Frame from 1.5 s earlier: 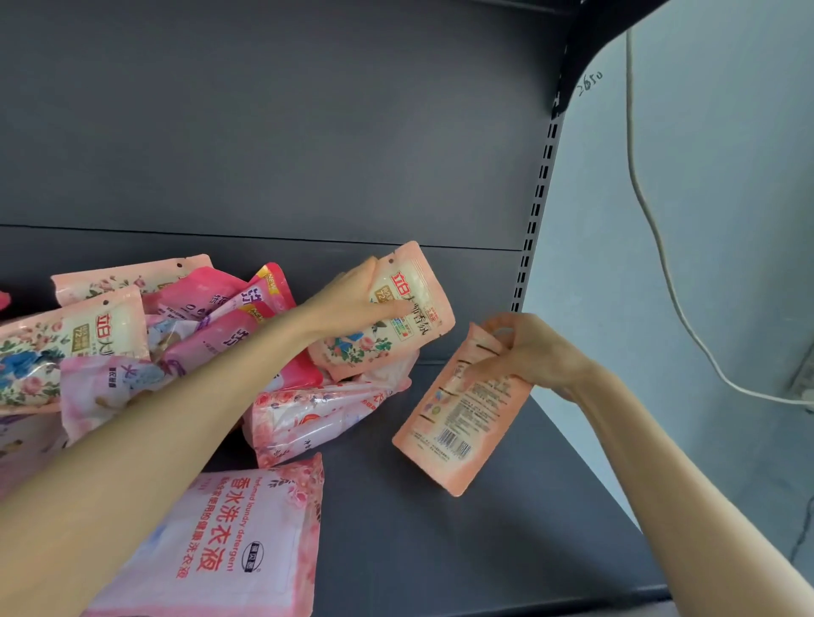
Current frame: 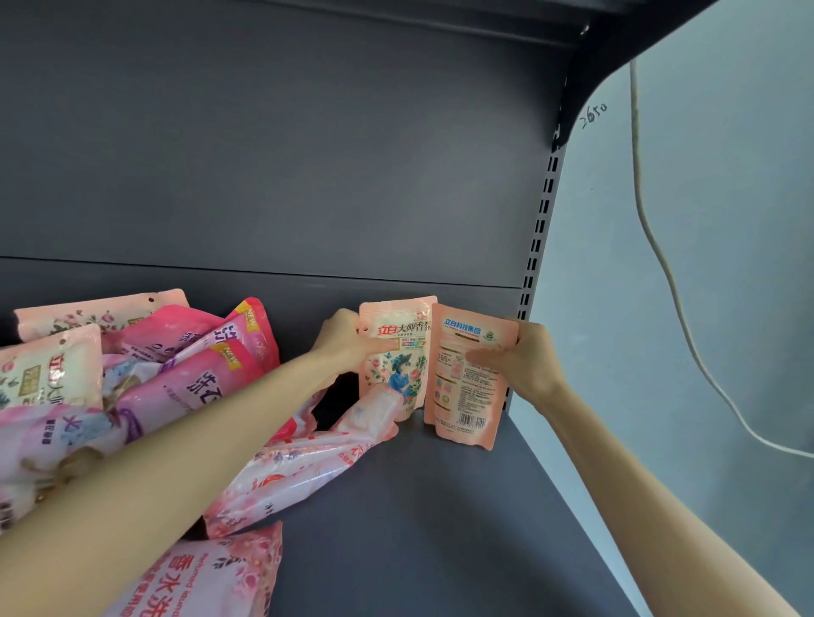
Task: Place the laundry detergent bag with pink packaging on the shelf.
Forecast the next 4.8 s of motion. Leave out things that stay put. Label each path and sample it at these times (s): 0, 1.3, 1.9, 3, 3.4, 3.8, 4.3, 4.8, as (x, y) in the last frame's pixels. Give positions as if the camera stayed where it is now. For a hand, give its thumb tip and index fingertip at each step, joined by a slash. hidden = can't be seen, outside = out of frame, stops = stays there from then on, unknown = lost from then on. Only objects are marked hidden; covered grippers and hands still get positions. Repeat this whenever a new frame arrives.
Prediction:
small peach floral detergent pouch: (396, 354) (377, 344) stops
bright pink laundry detergent bag: (172, 397) (172, 397) (172, 397) (74, 427) (117, 374) (316, 387) (417, 416) (408, 418)
left hand: (396, 346)/(387, 337) (330, 283)/(328, 247) (156, 393)/(165, 358) (99, 379)/(92, 380) (83, 331)/(97, 310) (277, 420)/(298, 360) (394, 473)/(398, 413) (379, 477)/(389, 421)
right hand: (470, 357)/(475, 340) (432, 290)/(434, 258) (252, 382)/(276, 356) (144, 371)/(166, 343) (138, 296)/(196, 273) (312, 307)/(333, 292) (421, 364)/(436, 349) (416, 377)/(430, 355)

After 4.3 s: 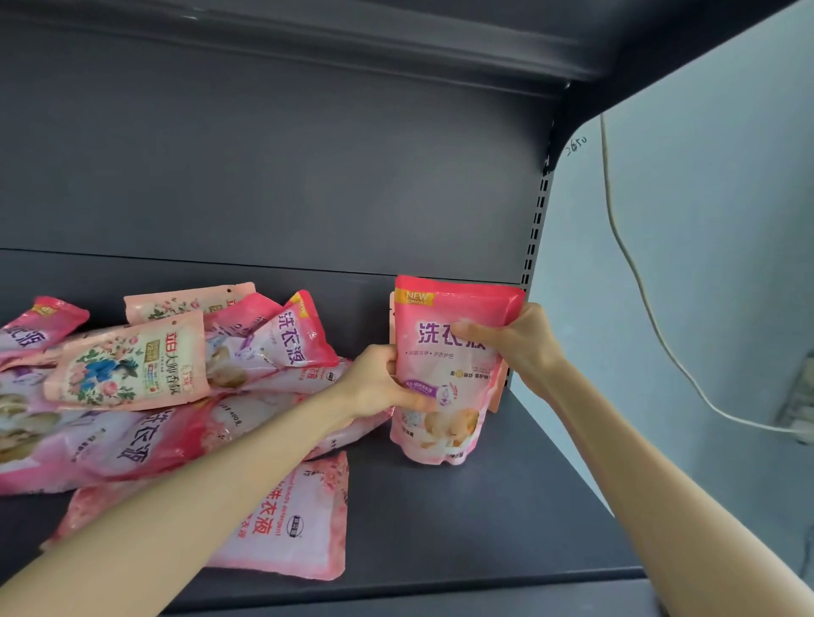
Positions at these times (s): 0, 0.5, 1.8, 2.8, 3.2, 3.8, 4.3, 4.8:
bright pink laundry detergent bag: (448, 369) (439, 373) (436, 335) stops
small peach floral detergent pouch: (130, 365) (130, 365) (130, 365) (134, 337) (208, 345) (222, 345) (179, 313) (188, 333)
small peach floral detergent pouch: (188, 303) (188, 303) (188, 303) (188, 303) (154, 307) (182, 301) (95, 282) (76, 315)
left hand: (431, 411)/(431, 370) (420, 414)/(424, 377) (127, 326)/(136, 299) (117, 351)/(82, 327) (147, 290)/(153, 294) (172, 297)/(126, 307) (63, 281)/(75, 280) (42, 314)/(79, 303)
right hand: (452, 329)/(463, 319) (447, 341)/(455, 327) (215, 317)/(229, 302) (159, 333)/(178, 325) (204, 322)/(218, 318) (221, 317)/(228, 311) (180, 275)/(178, 274) (177, 287)/(193, 288)

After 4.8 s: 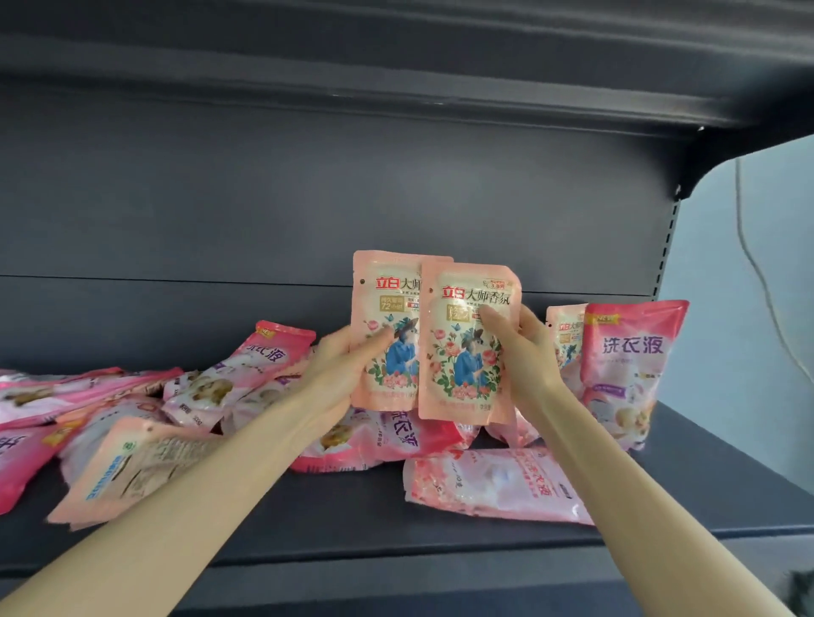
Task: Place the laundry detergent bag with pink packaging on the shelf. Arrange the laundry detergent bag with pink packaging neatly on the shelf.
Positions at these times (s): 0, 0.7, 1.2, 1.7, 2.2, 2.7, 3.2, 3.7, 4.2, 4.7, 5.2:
small peach floral detergent pouch: (469, 342) outside (767, 422) (751, 419) stops
small peach floral detergent pouch: (392, 331) (689, 422) (663, 418) (666, 416) (686, 421) (684, 410) stops
pale pink perfumed detergent bag: (499, 483) (499, 483) (499, 483) (499, 483) (499, 483) (499, 483) (499, 483) (499, 483) (502, 483) (508, 430) (504, 416)
left hand: (393, 330)/(400, 322) (688, 422)/(693, 408) (665, 418)/(647, 398) (675, 422)/(659, 397) (689, 429)/(657, 407) (683, 366)/(652, 324) (499, 419)/(487, 386) (473, 468)/(452, 450) (470, 490)/(458, 459) (504, 478)/(466, 377) (491, 458)/(477, 392)
right hand: (482, 307)/(477, 307) outside (783, 397)/(795, 401) (772, 409)/(775, 388) (811, 429)/(799, 385) outside/(800, 320) (588, 400)/(580, 374) (527, 467)/(572, 451) (546, 477)/(563, 442) (526, 367)/(526, 329) (512, 384)/(514, 367)

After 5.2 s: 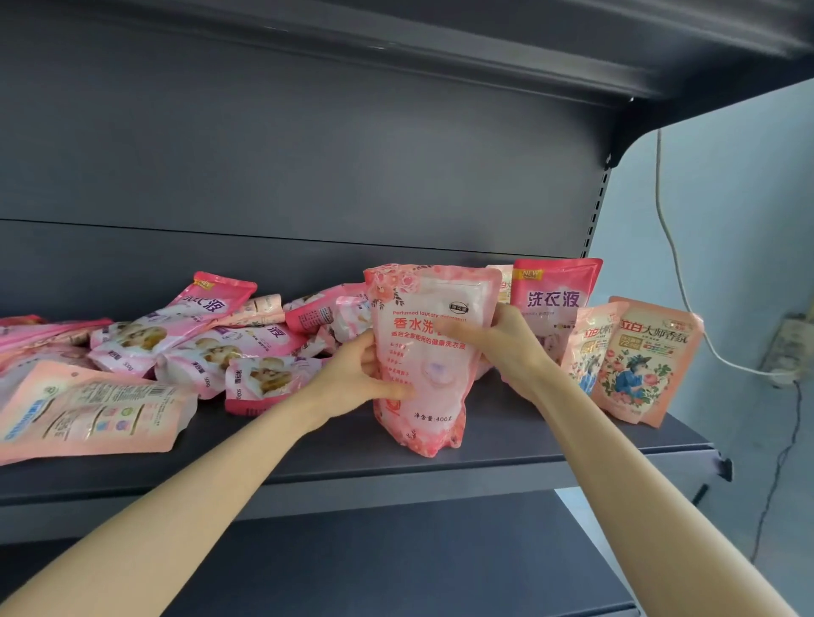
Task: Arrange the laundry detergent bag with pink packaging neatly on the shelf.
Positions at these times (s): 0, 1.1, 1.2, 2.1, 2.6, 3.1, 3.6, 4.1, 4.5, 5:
pale pink perfumed detergent bag: (429, 356) (428, 352) (427, 352) (202, 286) outside outside outside outside outside outside
left hand: (415, 393)/(407, 336) (414, 386)/(412, 357) (414, 383)/(412, 355) (190, 319)/(182, 295) outside outside outside outside outside outside
right hand: (434, 326)/(439, 312) (438, 320)/(438, 312) (440, 318)/(440, 312) (212, 244)/(224, 252) outside/(22, 217) outside outside outside outside outside

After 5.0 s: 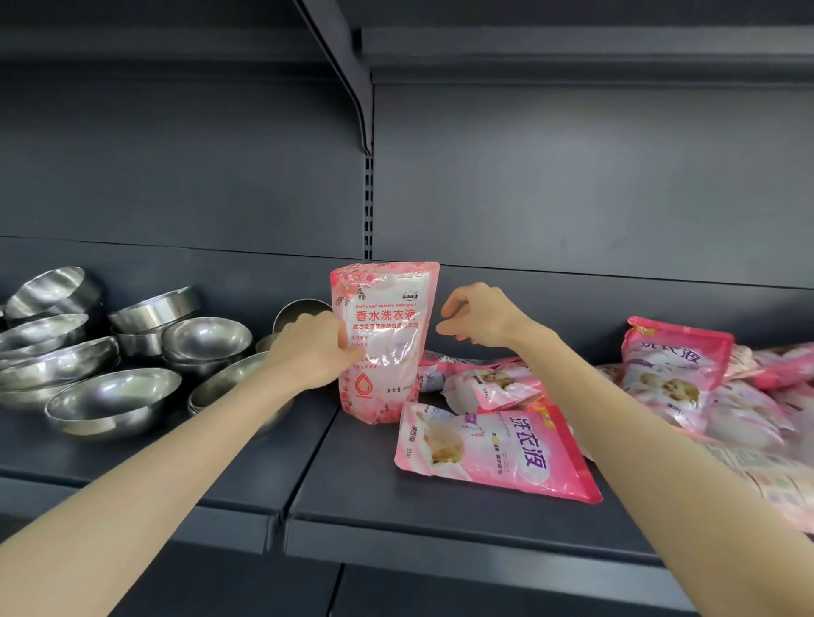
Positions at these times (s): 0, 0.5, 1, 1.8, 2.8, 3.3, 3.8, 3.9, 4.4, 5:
bright pink laundry detergent bag: (440, 370) (440, 370) (440, 370) (440, 370) (496, 323) (478, 324) (467, 316) stops
bright pink laundry detergent bag: (496, 387) (496, 387) (509, 387) (527, 357) (570, 322) (565, 322) (543, 319) (544, 321) (531, 319) (540, 319)
left hand: (364, 344)/(343, 351) (492, 359)/(479, 348) (521, 361)/(496, 349) (513, 313)/(498, 335) (475, 279)/(484, 290) (468, 304)/(472, 315) (465, 312)/(460, 305) (472, 327)/(458, 309) (468, 333)/(451, 313) (478, 351)/(453, 329)
right hand: (437, 326)/(441, 317) (524, 350)/(542, 346) (541, 364)/(583, 350) (549, 335)/(546, 307) (553, 275)/(556, 266) (546, 277)/(550, 278) (528, 288)/(531, 285) (523, 304)/(529, 292) (510, 332)/(513, 321) (523, 339)/(529, 328)

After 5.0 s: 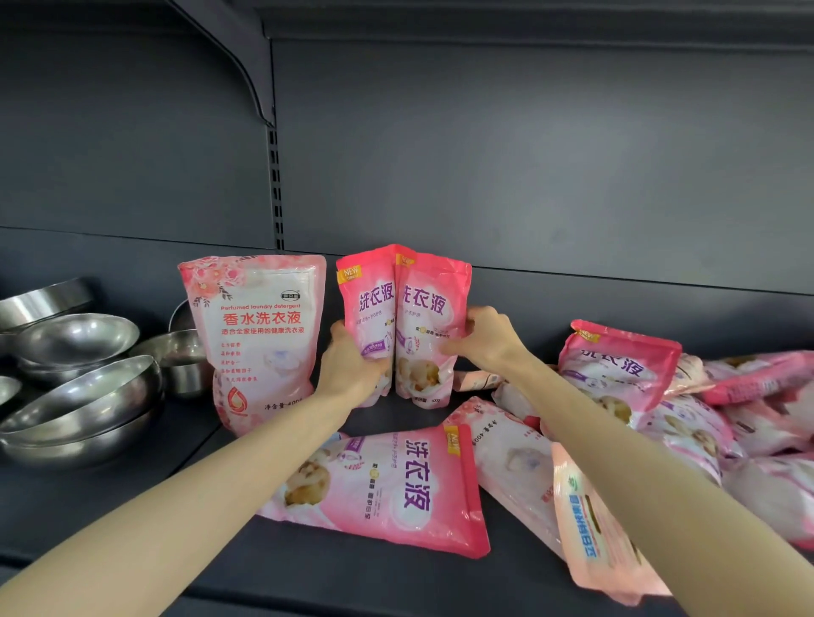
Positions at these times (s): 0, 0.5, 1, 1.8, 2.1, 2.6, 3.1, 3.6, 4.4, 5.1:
bright pink laundry detergent bag: (369, 322) (364, 261) stops
bright pink laundry detergent bag: (429, 328) (414, 270) stops
bright pink laundry detergent bag: (375, 483) (375, 483) (379, 485) (380, 429) (364, 421) (373, 395) (381, 381) (383, 376) stops
left hand: (384, 359)/(357, 333) (400, 386)/(382, 352) (341, 484)/(317, 433) (362, 482)/(336, 385) (371, 472)/(356, 387) (360, 453)/(347, 393) (385, 441)/(351, 381) (374, 433)/(356, 380) (388, 414)/(372, 400) (613, 408)/(572, 391)
right hand: (439, 346)/(447, 333) (468, 379)/(470, 352) (412, 490)/(445, 443) (401, 363)/(410, 301) (365, 334)/(375, 266) (393, 375)/(399, 352) (397, 331)/(414, 335) (395, 371)/(405, 347) (490, 386)/(508, 361) (670, 394)/(674, 383)

